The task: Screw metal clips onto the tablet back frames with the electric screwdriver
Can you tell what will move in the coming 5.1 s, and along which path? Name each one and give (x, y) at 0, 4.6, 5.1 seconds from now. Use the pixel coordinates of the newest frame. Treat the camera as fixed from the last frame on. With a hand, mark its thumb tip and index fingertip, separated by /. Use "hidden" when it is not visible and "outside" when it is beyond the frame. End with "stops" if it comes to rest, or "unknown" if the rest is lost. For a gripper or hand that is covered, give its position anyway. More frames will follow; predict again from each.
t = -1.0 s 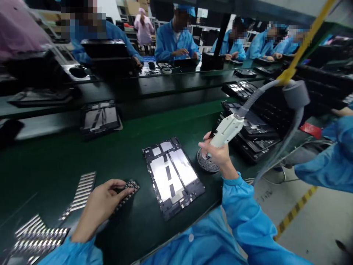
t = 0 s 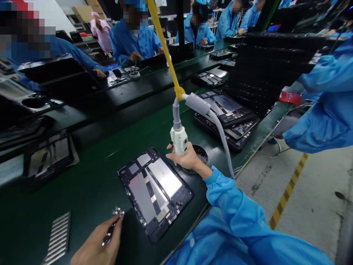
narrow strip of metal clips: (111, 227) hidden (93, 247)

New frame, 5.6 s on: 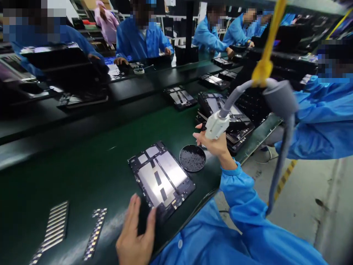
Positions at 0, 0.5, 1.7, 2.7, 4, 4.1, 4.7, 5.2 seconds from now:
white electric screwdriver: (216, 125) (203, 126) (210, 125) (209, 122) (215, 124) (210, 127) (196, 135) (203, 136)
black and silver tablet back frame: (161, 179) (153, 168) (149, 165) stops
round black screw dish: (192, 158) (192, 158) (193, 154) (183, 154) (200, 164) stops
left hand: (153, 214)/(139, 196) (175, 185)/(161, 163) (201, 155)/(184, 134) (193, 152)/(170, 140) (186, 156)/(182, 163) (173, 152)/(170, 159) (132, 150)/(129, 148) (95, 181)/(91, 178)
right hand: (195, 133)/(197, 129) (196, 131)/(198, 128) (199, 129)/(201, 125) (195, 130)/(196, 126) (196, 134)/(197, 129) (191, 137)/(193, 133) (181, 145)/(183, 143) (182, 146)/(184, 139)

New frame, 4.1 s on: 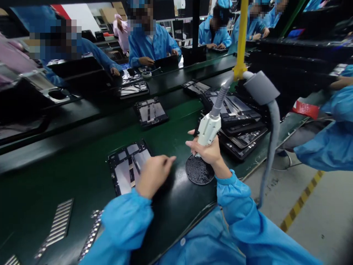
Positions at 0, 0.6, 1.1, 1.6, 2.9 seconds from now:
white electric screwdriver: (208, 130) (194, 139) (201, 140) (120, 150) (113, 156)
left hand: (170, 157)/(167, 164) (130, 152)/(129, 151) (82, 187)/(82, 183) (126, 201)/(130, 197) (100, 207)/(113, 196)
right hand: (186, 142)/(189, 137) (177, 150)/(180, 148) (178, 151)/(180, 143) (90, 179)/(97, 166) (93, 178)/(100, 167)

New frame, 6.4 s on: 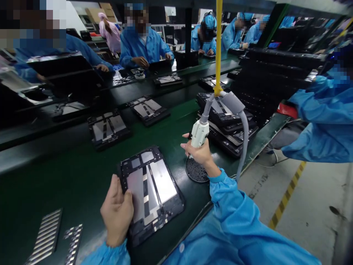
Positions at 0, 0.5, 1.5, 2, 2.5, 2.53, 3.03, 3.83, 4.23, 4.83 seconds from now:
white electric screwdriver: (199, 135) (195, 136) (163, 150) (117, 160) (113, 166) (112, 168) (120, 159) (198, 140) (194, 142) (148, 147)
narrow strip of metal clips: (73, 245) (73, 245) (73, 245) (73, 245) (73, 245) (73, 245) (96, 230) (103, 222) (103, 219) (94, 233)
left hand: (132, 186)/(115, 176) (117, 191)/(105, 185) (131, 188)/(132, 190) (134, 185)/(129, 186) (130, 189)/(131, 187) (129, 191)/(130, 188) (121, 234)/(120, 218) (111, 209)/(108, 207) (113, 213)/(111, 211) (139, 200)/(143, 194)
right hand: (181, 144)/(183, 137) (179, 146)/(182, 142) (128, 176)/(133, 158) (91, 187)/(97, 172) (89, 193)/(95, 182) (88, 193)/(96, 183) (83, 199)/(95, 174) (179, 152)/(183, 148) (177, 153)/(179, 148) (119, 173)/(123, 161)

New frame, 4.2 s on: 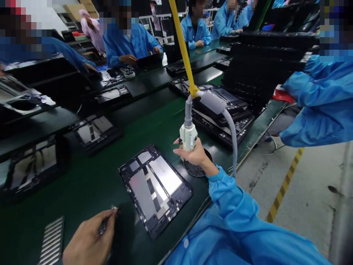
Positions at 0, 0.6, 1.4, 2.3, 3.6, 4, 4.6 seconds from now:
white electric screwdriver: (189, 138) (139, 148) (117, 155) (147, 141) (134, 158) (171, 135) (204, 131)
black and silver tablet back frame: (155, 189) (155, 189) (155, 189) (147, 168) hidden (129, 184) (150, 185)
narrow strip of metal clips: (106, 222) (100, 237) stops
left hand: (115, 216)/(113, 214) (139, 200)/(143, 194) (134, 202)/(140, 197) (157, 197)/(157, 186) unknown
right hand: (173, 151)/(175, 145) (111, 177)/(115, 165) (96, 182)/(101, 172) (120, 169)/(125, 152) (131, 175)/(128, 160) (156, 160)/(170, 152) (185, 143)/(189, 141)

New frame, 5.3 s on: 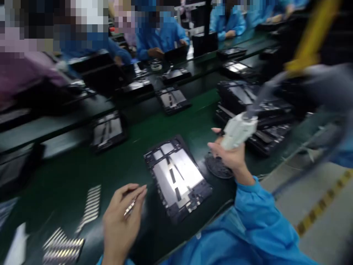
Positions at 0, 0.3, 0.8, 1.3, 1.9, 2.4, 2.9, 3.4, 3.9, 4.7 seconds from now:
white electric screwdriver: (239, 131) (202, 138) (145, 145) (140, 148) (133, 159) (165, 139) (223, 133) (219, 136) (189, 131) (148, 144)
black and silver tablet back frame: (176, 177) (176, 177) (176, 177) (176, 177) (176, 177) (176, 177) (176, 177) (178, 177) (180, 186) (176, 187)
left hand: (143, 194)/(145, 191) (151, 182)/(150, 183) (152, 174)/(149, 173) (153, 176)/(150, 171) (149, 178)/(149, 174) (150, 177)/(145, 173) (154, 169)/(149, 168) (171, 197)/(178, 182) (168, 184)/(168, 180) (176, 209)/(175, 197)
right hand: (207, 142)/(212, 145) (167, 162)/(169, 148) (120, 171)/(124, 161) (122, 173)/(124, 158) (118, 181)/(128, 176) (141, 163)/(155, 162) (201, 144)/(205, 139) (199, 146)/(204, 143) (156, 157)/(161, 140) (129, 167)/(132, 155)

